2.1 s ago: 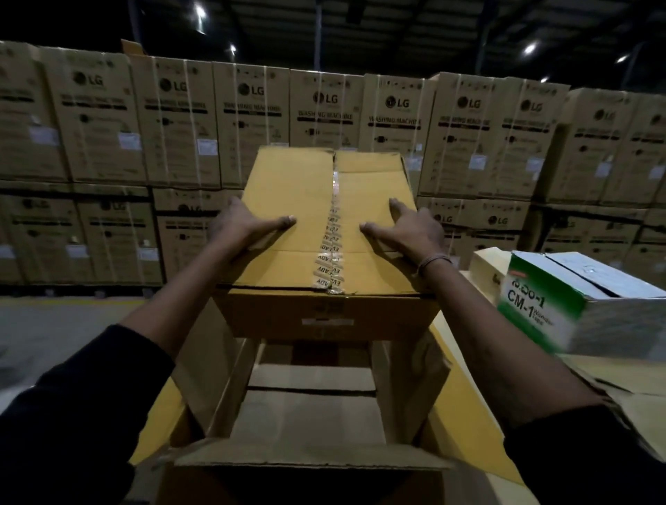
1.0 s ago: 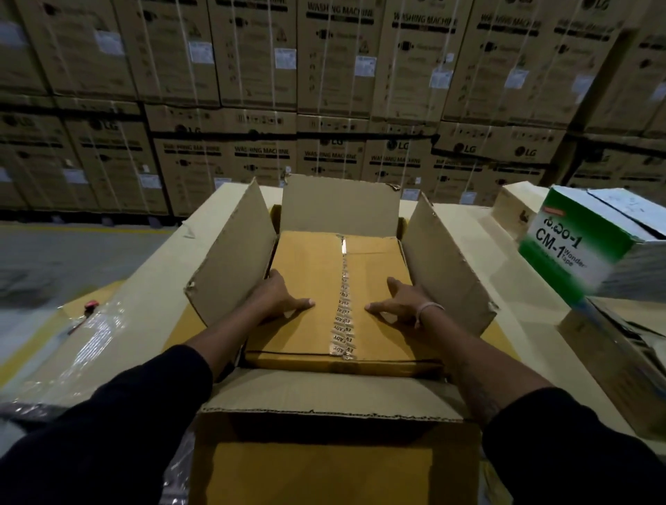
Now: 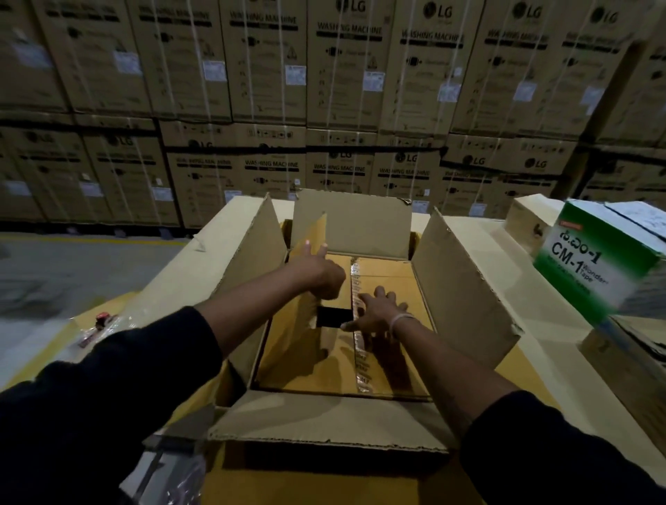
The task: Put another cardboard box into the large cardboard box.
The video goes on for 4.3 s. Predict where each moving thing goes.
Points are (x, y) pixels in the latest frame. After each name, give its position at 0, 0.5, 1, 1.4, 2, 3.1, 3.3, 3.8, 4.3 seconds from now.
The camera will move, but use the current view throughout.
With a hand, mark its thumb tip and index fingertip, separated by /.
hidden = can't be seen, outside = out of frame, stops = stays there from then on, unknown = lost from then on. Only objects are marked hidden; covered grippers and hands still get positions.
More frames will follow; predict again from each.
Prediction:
yellow cardboard box: (343, 328) (337, 324) (351, 324) (357, 325) (359, 318) (353, 324) (350, 322) (345, 334) (342, 332)
left hand: (324, 288)/(331, 280) (254, 293)/(261, 267) (282, 307)/(287, 267) (330, 318)/(344, 276) (351, 232)/(352, 213) (300, 255)/(293, 247) (294, 278)/(292, 266) (289, 316)/(302, 275) (299, 305)/(310, 268)
right hand: (344, 328)/(359, 296) (361, 312)/(359, 297) (440, 284)/(446, 287) (430, 285)/(433, 280) (421, 290)/(428, 287) (404, 287)/(414, 305) (427, 351)/(425, 338) (393, 365)/(401, 314) (402, 334)/(411, 292)

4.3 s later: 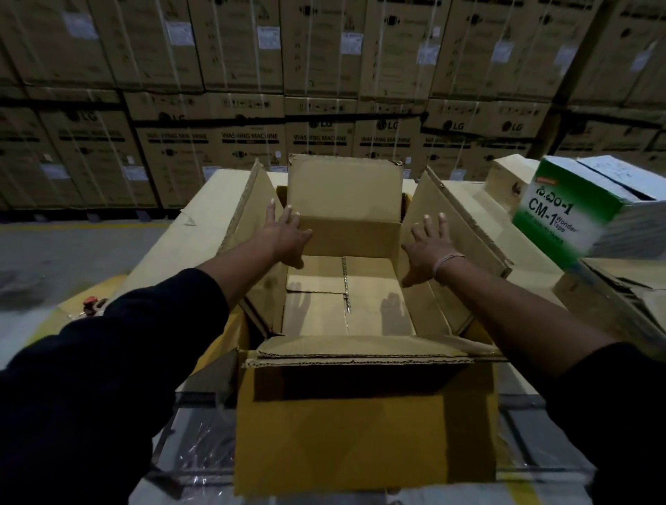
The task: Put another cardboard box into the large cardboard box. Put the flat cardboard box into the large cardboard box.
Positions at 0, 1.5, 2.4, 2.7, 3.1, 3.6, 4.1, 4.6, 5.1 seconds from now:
yellow cardboard box: (346, 283) (370, 282) stops
flat worn brown cardboard box: (619, 297) (619, 297) (646, 328) (638, 337) (638, 338) (644, 354) (658, 373) outside (615, 106)
left hand: (303, 262)/(309, 227) outside outside/(653, 259) outside/(650, 257) outside/(655, 256) outside/(646, 280) outside outside outside
right hand: (400, 281)/(406, 244) outside outside outside outside outside outside outside outside

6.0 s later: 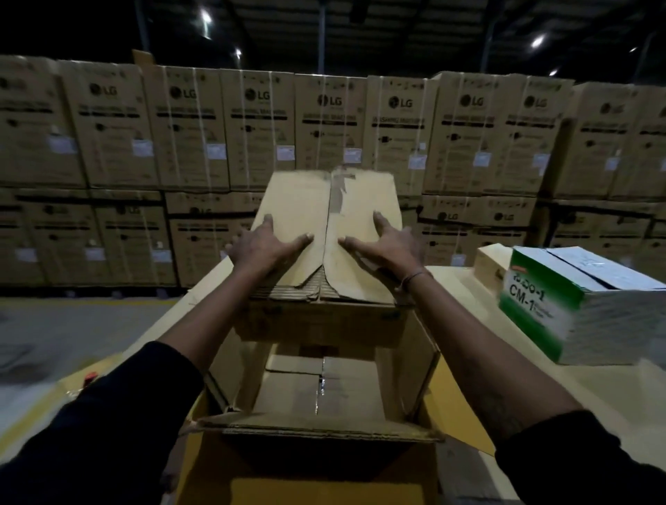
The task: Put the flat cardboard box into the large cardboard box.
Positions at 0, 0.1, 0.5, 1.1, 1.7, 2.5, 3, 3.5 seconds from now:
flat worn brown cardboard box: (326, 255) (323, 280) (321, 342) (318, 359) (321, 359) (319, 357) (321, 355) (313, 361)
left hand: (311, 232)/(265, 217) (313, 255)/(271, 240) (317, 312)/(279, 313) (310, 363)/(278, 339) (319, 347)/(304, 333) (328, 365)/(311, 329) (309, 336)/(315, 317) (256, 340)/(259, 319)
right hand: (345, 237)/(376, 212) (343, 258)/(372, 241) (337, 312)/(363, 303) (324, 369)/(360, 343) (316, 358)/(356, 336) (341, 329)/(346, 342) (381, 318)/(368, 288) (366, 354)/(363, 345)

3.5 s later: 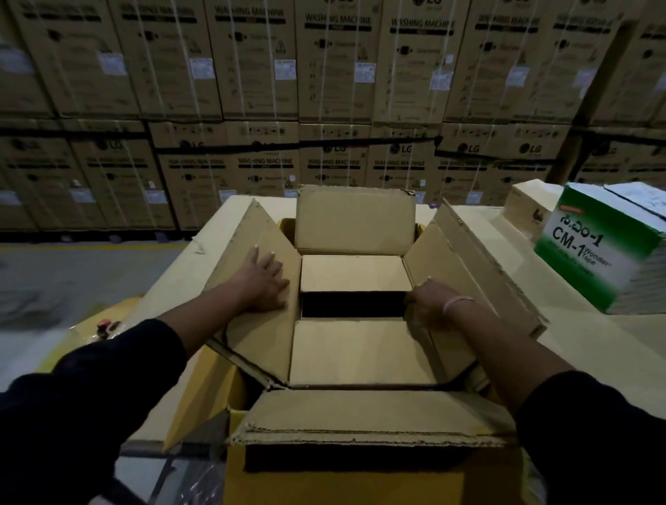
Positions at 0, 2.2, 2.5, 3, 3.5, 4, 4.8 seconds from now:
left hand: (287, 301)/(286, 276) (315, 250)/(318, 221) (310, 266)/(320, 235) (294, 288)/(286, 251) (286, 255)/(283, 248) (286, 266)/(280, 246) (308, 285)/(302, 256)
right hand: (416, 315)/(408, 303) (414, 355)/(422, 351) (403, 362)/(395, 322) (437, 328)/(433, 275) (433, 330)/(432, 277) (430, 329)/(432, 281) (404, 305)/(412, 266)

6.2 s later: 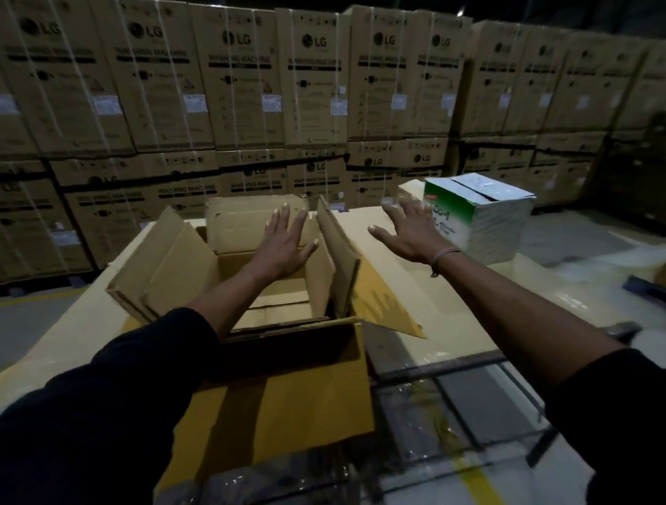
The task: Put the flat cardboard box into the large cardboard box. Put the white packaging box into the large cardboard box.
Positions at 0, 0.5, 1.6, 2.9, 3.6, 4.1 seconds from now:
white and green packaging box: (479, 217) (479, 217) (479, 217) (487, 204) (474, 173) (449, 88)
left hand: (316, 242)/(304, 207) (458, 244)/(447, 212) (487, 215)/(472, 199) (487, 194)/(473, 184) (466, 177)/(453, 157) (423, 104)/(415, 72)
right hand: (373, 226)/(386, 203) (512, 253)/(527, 234) (520, 219)/(526, 211) (520, 194)/(518, 180) (515, 177)/(525, 145) (473, 115)/(498, 75)

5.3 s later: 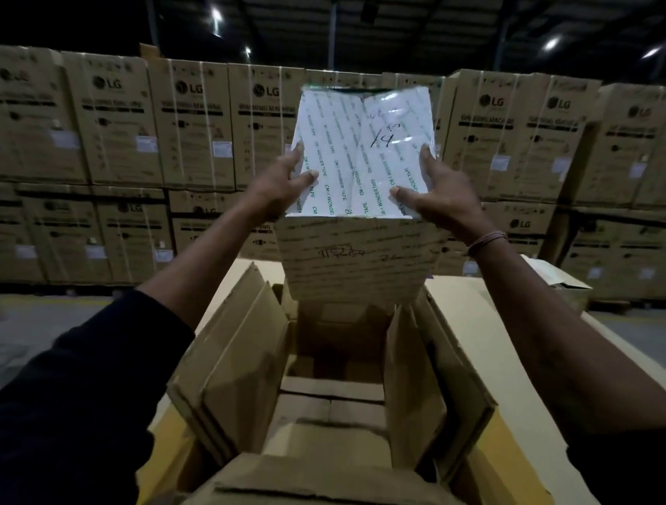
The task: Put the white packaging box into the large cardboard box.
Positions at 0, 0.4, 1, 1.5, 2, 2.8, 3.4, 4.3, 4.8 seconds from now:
white and green packaging box: (359, 198) (338, 287) (332, 356) (334, 365) (335, 365) (338, 369) (343, 366) (337, 368) (336, 368)
left hand: (315, 174)/(299, 141) (301, 222)/(288, 213) (305, 307)/(287, 289) (309, 349)/(286, 305) (308, 349)/(286, 308) (307, 353)/(285, 309) (369, 371)/(358, 366) (286, 324)/(280, 298) (276, 321)/(271, 294)
right hand: (393, 187)/(428, 142) (371, 225)/(397, 207) (351, 316)/(383, 294) (350, 362)/(385, 317) (327, 354)/(380, 316) (415, 325)/(427, 300) (395, 353)/(399, 330) (389, 357)/(394, 330) (354, 345)/(369, 284)

